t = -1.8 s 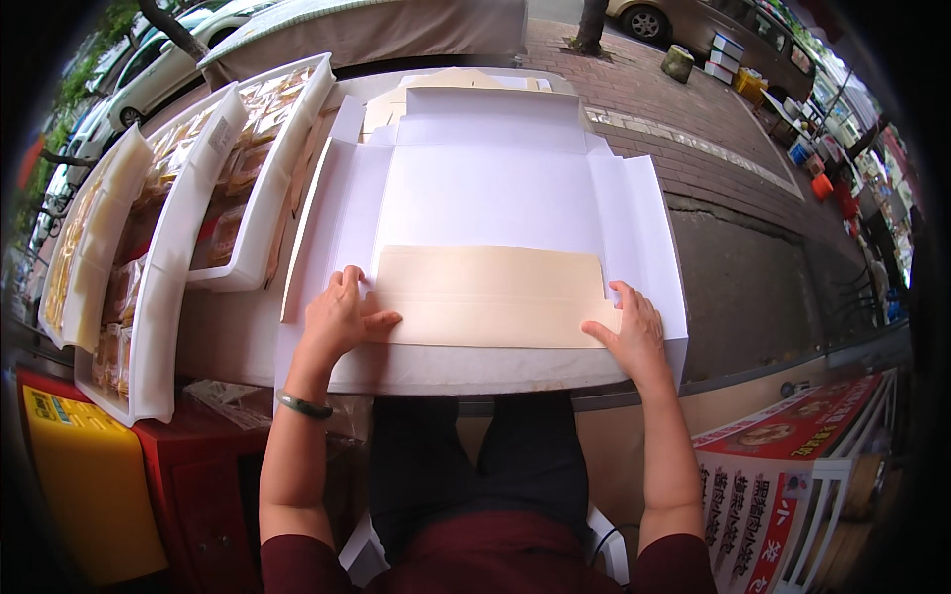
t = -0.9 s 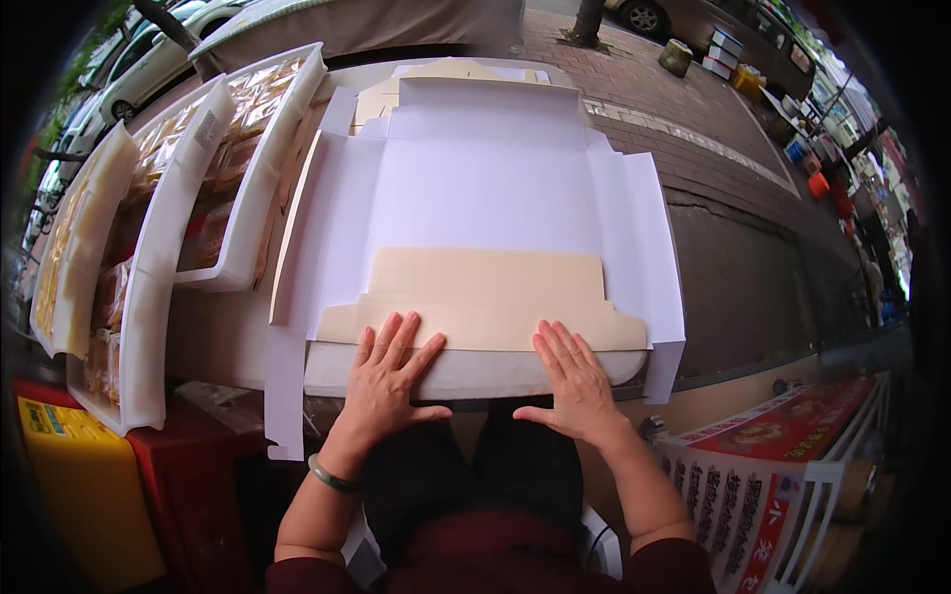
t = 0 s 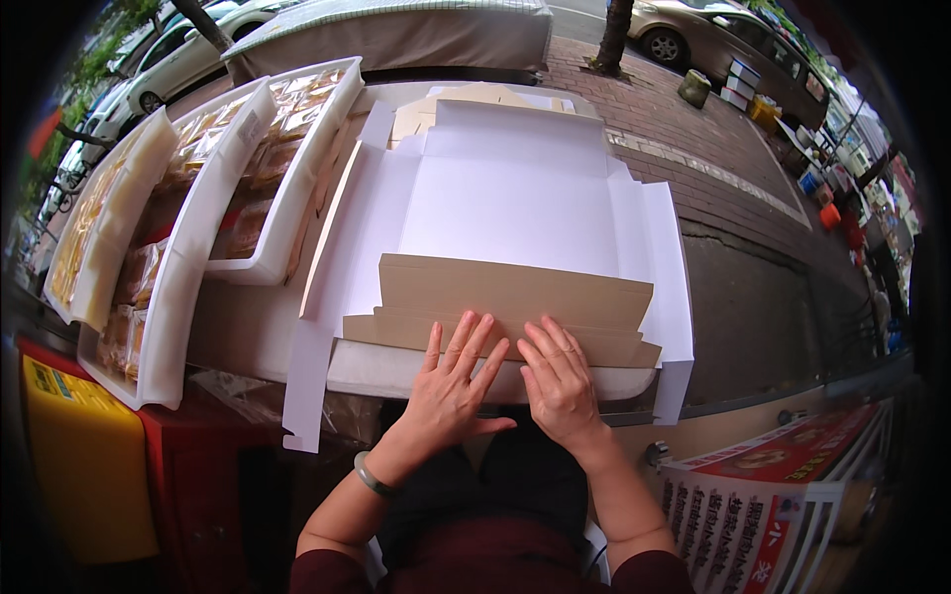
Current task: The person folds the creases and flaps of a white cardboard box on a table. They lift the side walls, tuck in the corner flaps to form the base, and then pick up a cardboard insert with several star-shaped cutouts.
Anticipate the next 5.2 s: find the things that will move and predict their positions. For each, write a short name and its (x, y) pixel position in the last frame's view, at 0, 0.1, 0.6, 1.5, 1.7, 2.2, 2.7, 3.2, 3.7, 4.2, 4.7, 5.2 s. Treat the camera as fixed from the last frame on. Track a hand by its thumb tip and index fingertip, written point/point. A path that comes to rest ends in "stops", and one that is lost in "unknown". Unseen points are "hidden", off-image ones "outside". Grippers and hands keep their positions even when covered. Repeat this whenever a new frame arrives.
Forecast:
left hand: (509, 421)/(504, 339) (515, 418)/(506, 333) (442, 421)/(430, 340) (494, 425)/(489, 350) (459, 427)/(444, 354) (419, 404)/(390, 347) (428, 405)/(383, 333) (491, 430)/(482, 329) (417, 417)/(383, 331) (492, 437)/(495, 350) (470, 416)/(449, 341) (442, 353)/(406, 315)
right hand: (528, 368)/(526, 341) (509, 362)/(505, 332) (558, 418)/(586, 347) (484, 436)/(501, 364) (532, 420)/(560, 358) (579, 411)/(618, 362) (569, 418)/(626, 347) (487, 434)/(506, 332) (579, 429)/(619, 345) (499, 428)/(521, 350) (529, 417)/(550, 351) (570, 362)/(594, 323)

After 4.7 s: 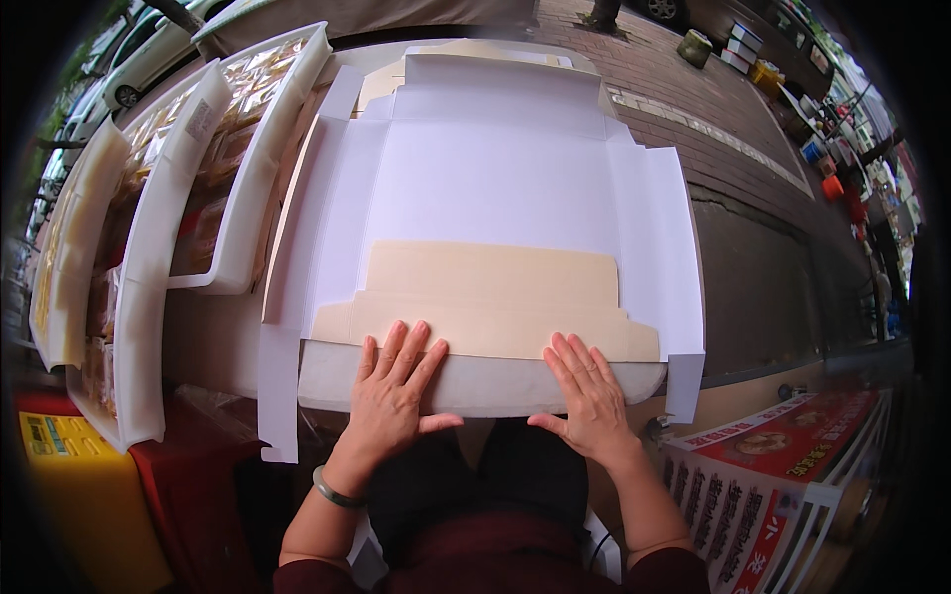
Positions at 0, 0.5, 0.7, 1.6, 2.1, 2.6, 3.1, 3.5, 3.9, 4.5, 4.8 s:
white cardboard box blank: (495, 205) (495, 202) (497, 206) (492, 212) (498, 207) (496, 199) (493, 197) (490, 197) (495, 207) (493, 271) (493, 260)
left hand: (462, 423)/(436, 341) (428, 357)/(385, 316) (485, 350)/(482, 303) (371, 323)/(337, 259) (398, 319)/(367, 274) (468, 373)/(462, 311) (480, 381)/(477, 322) (379, 354)/(344, 300) (377, 312)/(331, 240) (405, 439)/(416, 401) (432, 429)/(439, 396)
right hand: (527, 421)/(550, 349) (572, 361)/(600, 318) (498, 349)/(492, 307) (605, 332)/(645, 285) (597, 321)/(628, 297) (520, 366)/(529, 315) (518, 373)/(520, 328) (610, 352)/(643, 309) (616, 308)/(639, 266) (583, 473)/(569, 430) (546, 432)/(538, 407)

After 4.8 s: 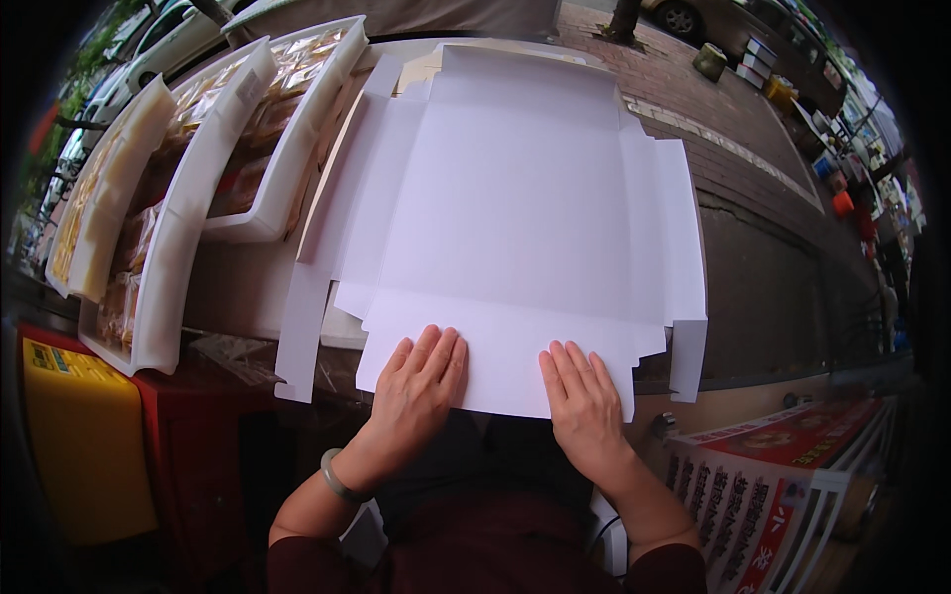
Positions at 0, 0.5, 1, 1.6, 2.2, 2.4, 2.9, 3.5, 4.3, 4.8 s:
white cardboard box blank: (513, 217) (511, 213) (512, 204) (512, 199) (513, 191) (511, 191) (504, 195) (504, 183) (524, 187) (508, 174)
left hand: (447, 375)/(456, 341) (448, 368)/(456, 350) (448, 318)/(448, 296) (482, 396)/(479, 318) (495, 417)/(510, 372) outside outside (600, 489)/(672, 444) (412, 389)/(409, 319) (478, 394)/(496, 329)
right hand: (557, 386)/(550, 358) (560, 378)/(549, 357) (568, 330)/(567, 287) (522, 386)/(525, 328) (516, 392)/(542, 324) (512, 390)/(521, 327) (518, 391)/(523, 329) (524, 382)/(532, 325) (560, 391)/(583, 336) (537, 477)/(523, 442)

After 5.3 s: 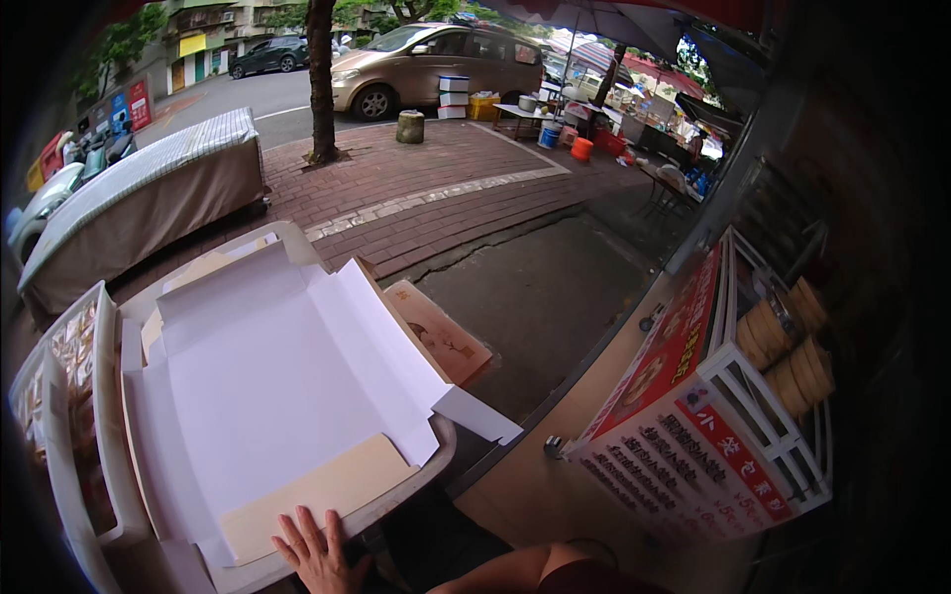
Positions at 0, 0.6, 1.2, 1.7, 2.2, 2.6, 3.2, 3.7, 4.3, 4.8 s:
white cardboard box blank: (264, 386) (271, 397) (266, 404) (262, 408) (258, 404) (260, 409) (255, 413) (259, 411) (261, 406) (260, 403)
left hand: (367, 556)/(332, 510) (370, 555)/(338, 508) (343, 574)/(285, 529) (336, 583)/(290, 537) (367, 556)/(312, 518) (330, 583)/(253, 549) (283, 547)/(272, 517) (314, 558)/(303, 536) (295, 537)/(295, 539) (293, 514)/(277, 490)
right hand: outside outside (421, 525)/(403, 459) (425, 521)/(391, 474) (386, 539)/(356, 489) (435, 507)/(414, 453) (394, 475)/(363, 467) (393, 503)/(372, 492) (387, 489)/(382, 484) (361, 472)/(346, 455)

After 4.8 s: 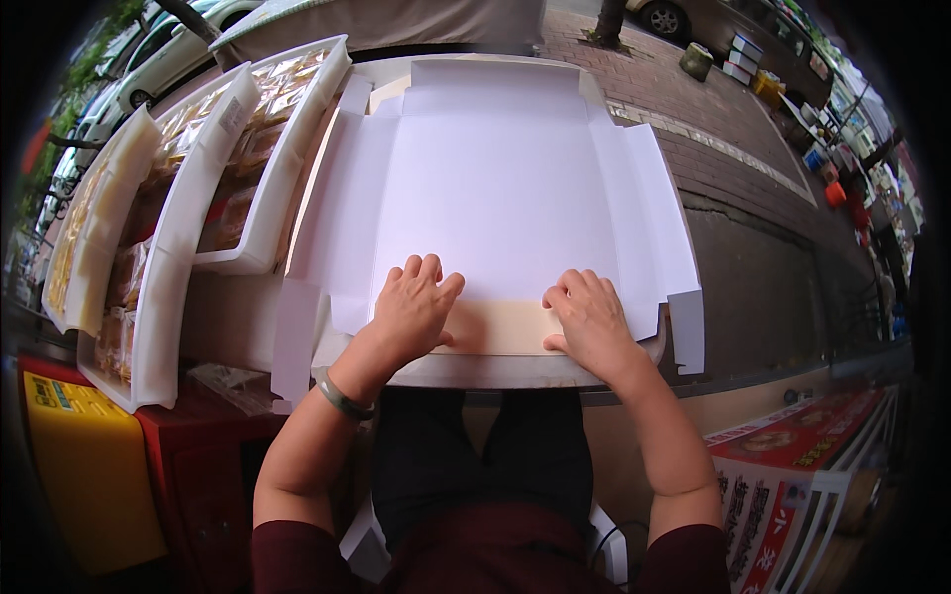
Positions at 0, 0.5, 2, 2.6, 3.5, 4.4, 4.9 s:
left hand: (449, 328)/(451, 297) (496, 411)/(486, 337) (492, 407)/(482, 339) (452, 420)/(443, 343) (430, 413)/(398, 338) (467, 424)/(464, 342) (437, 409)/(423, 336)
right hand: (550, 332)/(551, 306) (495, 400)/(496, 342) (500, 403)/(502, 344) (551, 408)/(579, 344) (568, 400)/(590, 349) (506, 417)/(527, 339) (657, 354)/(670, 335)

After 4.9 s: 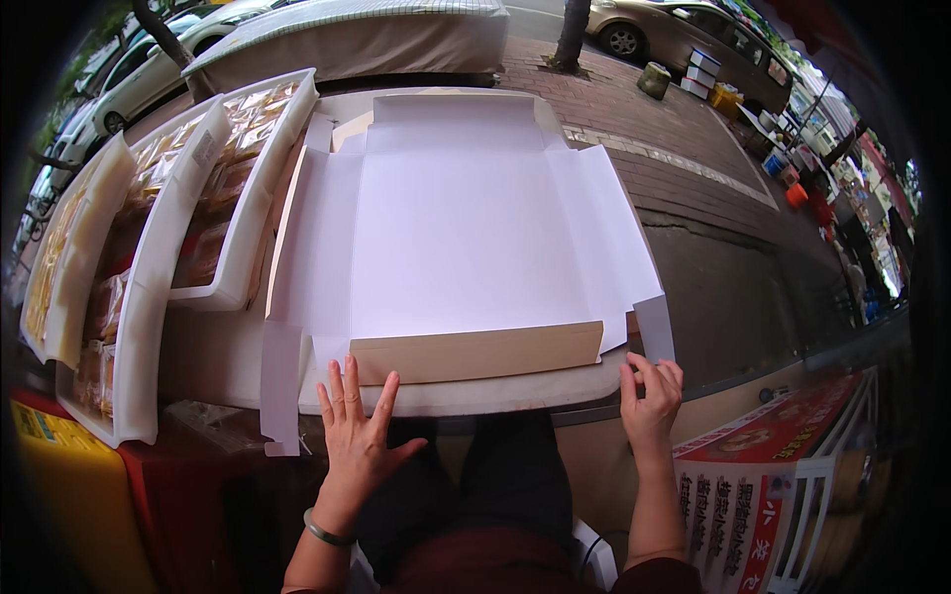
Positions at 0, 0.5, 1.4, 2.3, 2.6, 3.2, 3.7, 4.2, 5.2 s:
left hand: (413, 439)/(396, 370) (428, 375)/(435, 330) (429, 407)/(424, 403) (461, 442)/(463, 384) (458, 441)/(459, 385) (440, 436)/(447, 376) (439, 438)/(444, 379) (491, 440)/(495, 378) (397, 433)/(372, 393)
right hand: (622, 371)/(633, 352) (526, 362)/(522, 328) (497, 401)/(511, 398) (498, 391)/(507, 381) (475, 430)/(455, 389) (480, 420)/(469, 380) (525, 380)/(534, 378) (496, 407)/(496, 376) (550, 419)/(593, 368)

